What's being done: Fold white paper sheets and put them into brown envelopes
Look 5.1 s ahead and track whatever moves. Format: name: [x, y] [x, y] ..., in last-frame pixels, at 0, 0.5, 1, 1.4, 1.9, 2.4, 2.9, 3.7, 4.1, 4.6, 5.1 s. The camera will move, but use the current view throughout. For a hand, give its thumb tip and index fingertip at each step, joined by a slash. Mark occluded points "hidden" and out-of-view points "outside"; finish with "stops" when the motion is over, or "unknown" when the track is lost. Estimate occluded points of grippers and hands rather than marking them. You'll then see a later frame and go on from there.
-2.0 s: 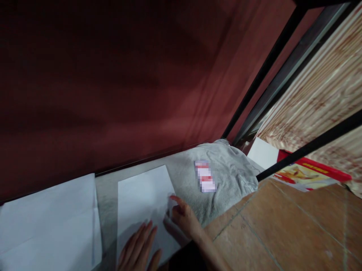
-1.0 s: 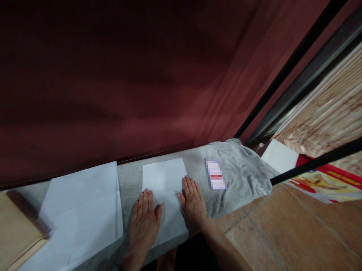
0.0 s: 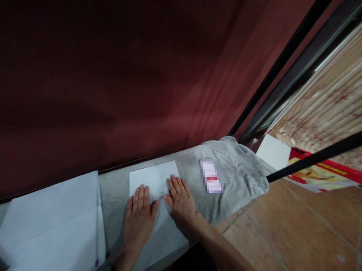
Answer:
left hand: [157, 204]/[147, 188] [151, 218]/[140, 199] [151, 224]/[139, 204] [151, 224]/[140, 204] [152, 224]/[140, 204] [151, 223]/[140, 203] [151, 224]/[140, 204] [151, 223]/[141, 203] [151, 224]/[141, 204] [158, 233]/[154, 210] [152, 243]/[142, 219]
right hand: [165, 197]/[168, 180] [166, 197]/[170, 180] [166, 197]/[169, 181] [166, 196]/[170, 180] [166, 196]/[170, 180] [166, 196]/[169, 180] [166, 196]/[170, 180] [166, 196]/[170, 180] [166, 196]/[170, 180] [162, 213]/[163, 196] [172, 220]/[174, 201]

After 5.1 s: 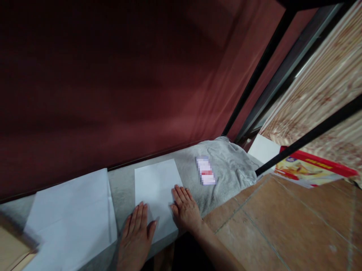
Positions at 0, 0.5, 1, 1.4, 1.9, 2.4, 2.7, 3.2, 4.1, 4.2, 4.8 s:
left hand: [155, 225]/[146, 205] [154, 227]/[148, 208] [154, 226]/[147, 207] [154, 226]/[149, 206] [153, 226]/[150, 207] [153, 217]/[150, 201] [157, 198]/[157, 184] [151, 189]/[148, 177] [144, 211]/[137, 202] [143, 212]/[136, 203] [137, 212]/[133, 209]
right hand: [172, 207]/[173, 191] [211, 173]/[209, 167] [211, 173]/[210, 168] [212, 177]/[211, 171] [213, 176]/[211, 171] [195, 187]/[192, 180] [158, 196]/[156, 184] [163, 184]/[166, 173] [175, 196]/[177, 182] [174, 198]/[177, 185] [176, 204]/[175, 191]

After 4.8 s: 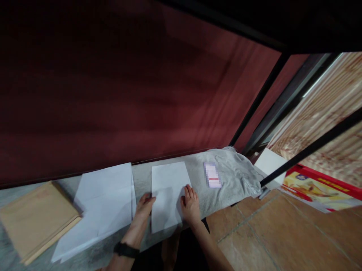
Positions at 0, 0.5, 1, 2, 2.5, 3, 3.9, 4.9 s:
single white paper sheet: [171, 194] [168, 194] [164, 195] stops
left hand: [154, 198]/[151, 196] [148, 204]/[148, 197] [142, 206]/[141, 197] [164, 213]/[163, 198] [161, 230]/[164, 215] [158, 223]/[163, 206] [155, 180]/[151, 172] [156, 230]/[159, 213]
right hand: [185, 198]/[185, 188] [173, 209]/[173, 197] [178, 212]/[176, 199] [184, 201]/[184, 188] [184, 214]/[182, 200] [175, 214]/[174, 199] [171, 175]/[174, 167] [183, 205]/[183, 193]

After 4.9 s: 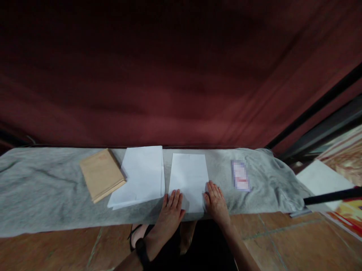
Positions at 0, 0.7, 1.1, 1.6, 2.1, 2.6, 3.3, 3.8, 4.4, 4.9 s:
single white paper sheet: [189, 181] [189, 179] [189, 174] [190, 166] [189, 170] stops
stack of white paper sheets: [141, 175] [141, 175] [141, 175] [141, 175] [141, 175] [141, 175] [141, 175] [139, 176] [133, 177] [130, 178]
left hand: [180, 209]/[183, 196] [170, 204]/[178, 203] [176, 183]/[176, 183] [172, 172]/[168, 160] [170, 176]/[173, 165] [185, 175]/[186, 165] [179, 175]/[175, 165] [174, 179]/[169, 169] [169, 173]/[165, 164] [160, 171]/[157, 162]
right hand: [206, 196]/[207, 184] [218, 206]/[211, 194] [209, 189]/[206, 184] [207, 175]/[205, 177] [208, 177]/[207, 172] [188, 173]/[189, 166] [200, 176]/[205, 167] [202, 177]/[207, 169] [187, 179]/[188, 170] [187, 179]/[188, 170]

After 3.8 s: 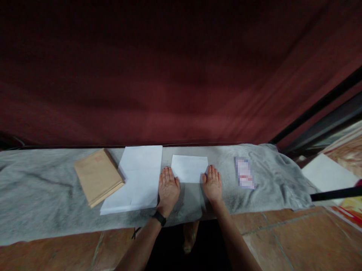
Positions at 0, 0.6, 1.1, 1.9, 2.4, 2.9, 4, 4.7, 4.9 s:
single white paper sheet: [189, 169] [190, 169] [189, 169] [190, 169] [189, 168] [190, 168] [182, 173] stops
stack of white paper sheets: [137, 178] [131, 179] [128, 180] [125, 182] stops
left hand: [176, 180]/[170, 169] [169, 173]/[165, 163] [160, 172]/[157, 162] [168, 178]/[168, 167] [176, 178]/[172, 168] [175, 173]/[171, 165] [183, 186]/[182, 173] [185, 191]/[186, 177] [185, 191]/[186, 177]
right hand: [205, 176]/[210, 167] [189, 179]/[190, 169] [189, 179]/[190, 169] [182, 180]/[181, 170] [197, 178]/[200, 168] [201, 178]/[206, 169] [187, 185]/[185, 173] [196, 183]/[197, 171] [184, 185]/[184, 174]

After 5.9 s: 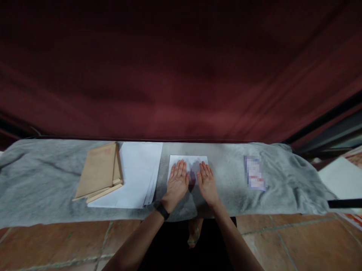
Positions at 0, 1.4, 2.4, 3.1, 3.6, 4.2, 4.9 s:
left hand: [186, 176]/[186, 164] [178, 169]/[173, 159] [185, 191]/[182, 176] [186, 190]/[185, 176] [181, 175]/[178, 164] [179, 168]/[175, 158] [175, 166]/[170, 161]
right hand: [198, 175]/[200, 165] [202, 170]/[207, 161] [197, 183]/[200, 171] [201, 183]/[202, 172] [201, 180]/[202, 170] [198, 168]/[201, 159] [191, 183]/[195, 168]

